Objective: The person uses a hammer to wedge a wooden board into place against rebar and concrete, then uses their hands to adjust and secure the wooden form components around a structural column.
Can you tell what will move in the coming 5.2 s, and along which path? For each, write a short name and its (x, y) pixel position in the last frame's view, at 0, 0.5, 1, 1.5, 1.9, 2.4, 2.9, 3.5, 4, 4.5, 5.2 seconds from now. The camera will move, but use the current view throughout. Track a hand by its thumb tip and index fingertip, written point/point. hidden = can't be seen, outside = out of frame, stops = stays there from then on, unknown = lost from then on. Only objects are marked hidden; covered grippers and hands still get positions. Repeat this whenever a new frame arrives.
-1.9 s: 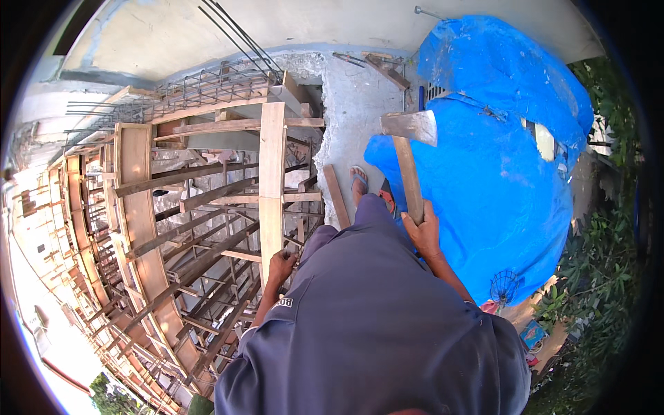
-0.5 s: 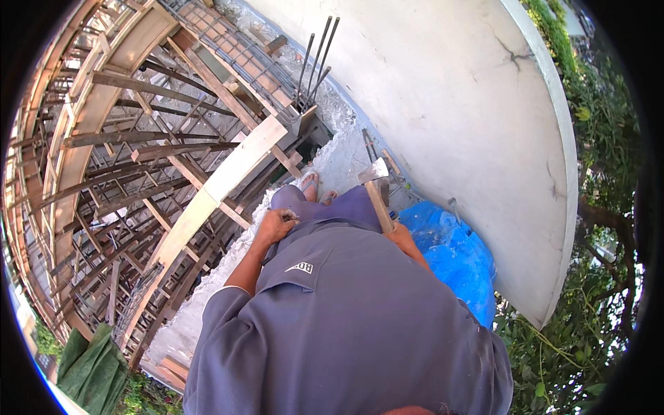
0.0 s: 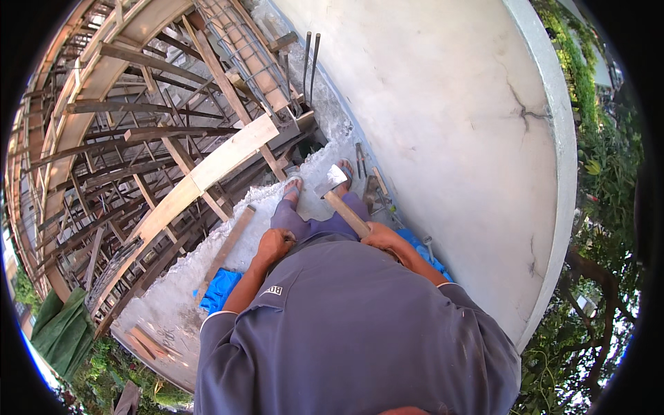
wooden-handled hatchet hammer: (342, 207) (360, 204) (340, 199) (341, 131) (322, 131) (303, 143) (301, 147) hidden hidden (304, 140) (325, 147)
small bunch of nails: (287, 239) (301, 259) (282, 200) (270, 159) (280, 137) (280, 127) (289, 124) stops
left hand: (291, 242)/(293, 239) (306, 262)/(304, 261) (294, 262)/(294, 260) (277, 158)/(275, 159) (284, 137)/(282, 139) (284, 127)/(284, 129) (294, 123)/(291, 121) stops
right hand: (362, 244)/(364, 234) (386, 237)/(385, 226) (348, 223)/(347, 221) (342, 146)/(346, 143) (312, 137)/(314, 140) (306, 159)/(305, 159) (302, 155)/(304, 147) (293, 152)/(297, 149) (297, 145)/(300, 142) (304, 147)/(305, 145) (328, 165)/(331, 157)

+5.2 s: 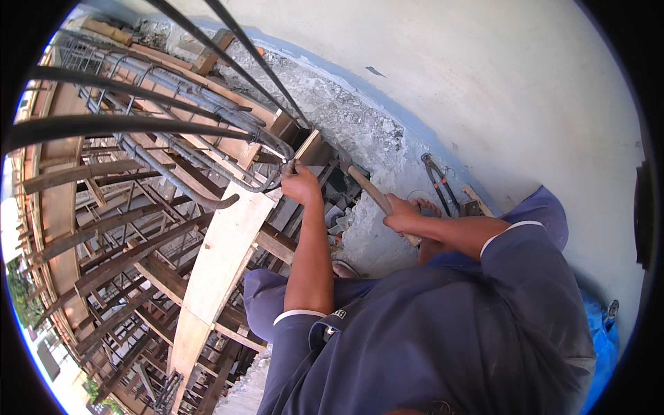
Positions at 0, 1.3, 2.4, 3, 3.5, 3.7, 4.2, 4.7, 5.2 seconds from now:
wooden-handled hatchet hammer: (368, 188) (330, 117) (332, 108) (348, 112) (343, 104) (343, 100) (340, 97) (327, 101) (333, 101)
small bunch of nails: (290, 168) (297, 175) (287, 126) (300, 179) (342, 202) (359, 211) (398, 232) stops
left hand: (299, 162)/(295, 161) (301, 168)/(295, 169) (285, 122)/(286, 119) (303, 175)/(303, 177) (392, 240)/(388, 240) (402, 243)/(400, 243) (392, 219)/(391, 217) (291, 131)/(294, 127) (281, 125)/(284, 121)
right hand: (389, 218)/(386, 201) (353, 145)/(357, 134) (355, 136)/(357, 130) (363, 138)/(366, 131) (358, 129)/(363, 120) (360, 127)/(364, 113) (360, 124)/(364, 114) (350, 127)/(353, 116) (357, 127)/(360, 120)

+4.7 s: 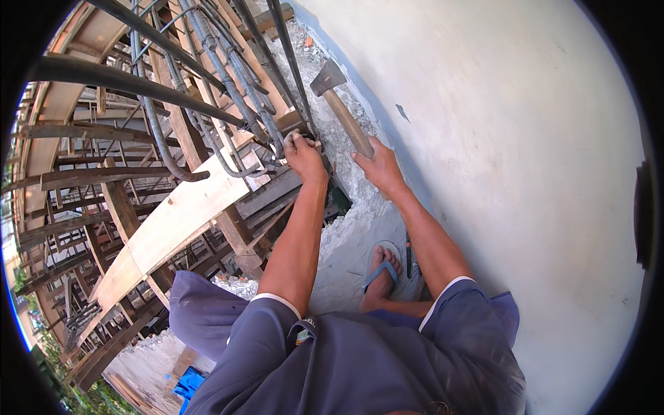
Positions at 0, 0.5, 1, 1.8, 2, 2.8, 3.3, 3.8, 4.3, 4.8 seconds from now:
wooden-handled hatchet hammer: (345, 118) (351, 122) (350, 126) (351, 129) (349, 127) (337, 116) (324, 112) (321, 119) (322, 116) (330, 118)
left hand: (298, 131)/(303, 128) (292, 120)/(297, 117) (288, 115)/(283, 108) (284, 112)/(290, 112) (283, 109)/(291, 105) (282, 113)/(287, 107) stops
right hand: (355, 154)/(363, 144) (362, 156)/(368, 151) (358, 160)/(363, 153) (357, 160)/(364, 157) (357, 160)/(362, 154) (354, 150)/(362, 140) (345, 139)/(358, 131) (342, 144)/(355, 137) (341, 144)/(353, 137) (349, 146)/(362, 143)

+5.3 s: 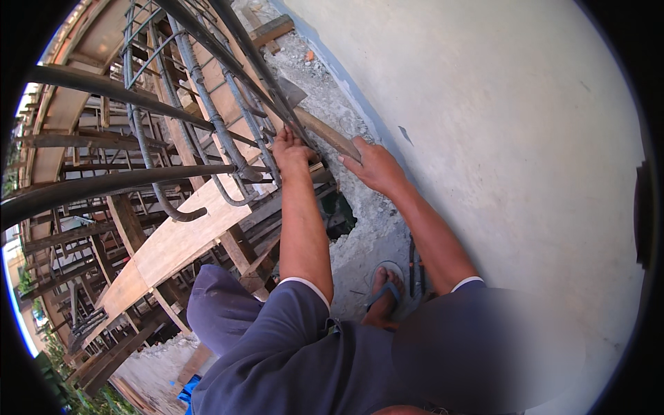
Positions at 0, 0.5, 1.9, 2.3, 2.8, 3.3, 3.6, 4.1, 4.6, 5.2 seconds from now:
wooden-handled hatchet hammer: (322, 129) (322, 138) (326, 134) (342, 134) (341, 135) (323, 124) (329, 110) (325, 104) (328, 139) (346, 213)
left hand: (279, 130)/(284, 125) (280, 131)/(284, 124) (228, 199)/(219, 182) (300, 225)/(271, 203) (306, 181)/(281, 162) (305, 183)/(282, 167) (302, 183)/(279, 169) (301, 185)/(285, 172) (301, 182)/(282, 169) (304, 180)/(287, 160)
right hand: (342, 159)/(358, 152) (340, 163)/(356, 157) (351, 159)/(366, 147) (361, 169)/(373, 162) (355, 172)/(369, 170) (343, 161)/(362, 154) (353, 154)/(368, 144) (354, 152)/(367, 141) (354, 161)/(364, 151) (364, 253)/(373, 240)

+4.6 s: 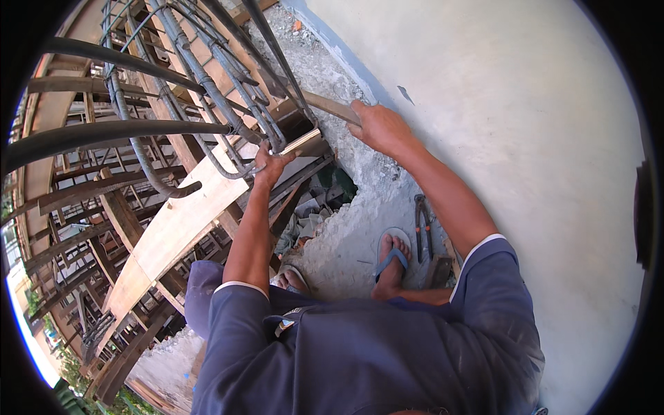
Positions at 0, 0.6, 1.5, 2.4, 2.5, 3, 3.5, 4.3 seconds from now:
wooden-handled hatchet hammer: (322, 104) (347, 179) (318, 121) (312, 134) (310, 117) (306, 134) (309, 139) (310, 124)
left hand: (296, 153)/(275, 142) (298, 151)/(279, 132) (303, 147)/(281, 131) (301, 148)/(279, 129) (298, 151)/(277, 132) (298, 154)/(269, 124) (298, 152)/(282, 136) (297, 153)/(268, 125)
right hand: (351, 124)/(360, 113) (369, 219)/(378, 205) (320, 166)/(331, 148) (320, 166)/(328, 146) (319, 167)/(329, 147) (318, 170)/(328, 152) (317, 171)/(327, 159) (316, 166)/(327, 153)

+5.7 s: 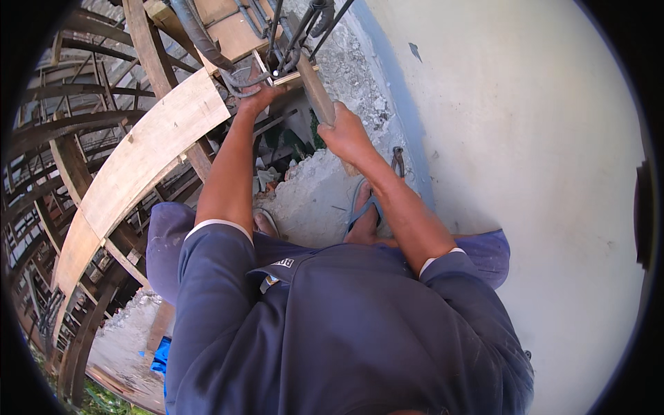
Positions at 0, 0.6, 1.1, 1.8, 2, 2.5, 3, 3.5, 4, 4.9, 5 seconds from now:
wooden-handled hatchet hammer: (314, 88) (367, 147) (374, 184) (375, 189) (375, 188) (374, 187) (375, 187) (374, 193) (373, 190) (348, 174) (335, 167)
small bunch of nails: (338, 207) hidden hidden hidden hidden hidden (244, 127) (243, 82) (245, 42) stops
left hand: (282, 86)/(259, 64) (325, 151)/(320, 147) (342, 212)/(341, 210) (346, 211)/(344, 212) (350, 212)/(349, 213) (324, 194)/(326, 192) (244, 132)/(250, 126) (227, 74)/(226, 72) (249, 45)/(248, 41) (249, 37)/(248, 37) (252, 38)/(250, 39)
right hand: (323, 125)/(333, 114) (375, 187)/(377, 181) (369, 212)/(371, 212) (371, 221)/(373, 220) (368, 212)/(370, 215) (363, 196)/(365, 199) (364, 196)/(363, 198) (364, 203)/(366, 202) (365, 206)/(366, 198) (351, 202)/(359, 179) (340, 197)/(348, 170)

